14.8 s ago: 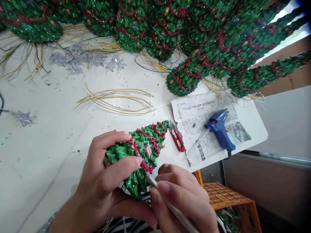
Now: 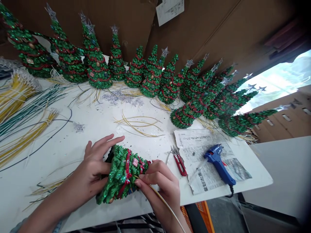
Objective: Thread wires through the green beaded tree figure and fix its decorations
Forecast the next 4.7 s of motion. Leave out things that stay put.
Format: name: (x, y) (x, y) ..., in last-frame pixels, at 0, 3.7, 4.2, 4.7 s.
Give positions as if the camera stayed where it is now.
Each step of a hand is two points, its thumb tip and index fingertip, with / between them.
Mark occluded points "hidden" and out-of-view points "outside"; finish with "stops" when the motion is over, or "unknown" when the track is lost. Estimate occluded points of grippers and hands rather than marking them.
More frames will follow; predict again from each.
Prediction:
green tree figure with red garland: (122, 172) (111, 171) (113, 170) (114, 169)
yellow and white light wire: (163, 199) (64, 185) (66, 182) (70, 195)
right hand: (138, 178)/(139, 185) (133, 172)/(130, 170) (134, 172)/(130, 175) (134, 174)/(125, 174)

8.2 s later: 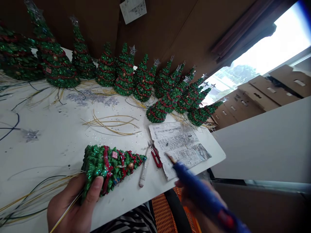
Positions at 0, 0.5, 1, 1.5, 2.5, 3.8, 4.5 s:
yellow and white light wire: (69, 208) (72, 208) (72, 209) (72, 209) (66, 210) hidden (52, 200)
blue hot glue gun: (204, 196) (149, 201) (149, 201) (151, 201) (195, 148) stops
left hand: (99, 178)/(102, 181) (101, 175)/(103, 184) (102, 174)/(104, 183) (101, 176)/(103, 186) (103, 172)/(101, 186) unknown
right hand: (189, 197)/(183, 183) (153, 201)/(148, 200) (153, 197)/(150, 198) (155, 199)/(151, 199) (170, 156)/(169, 150) (130, 182)/(128, 163) (128, 179)/(124, 164)

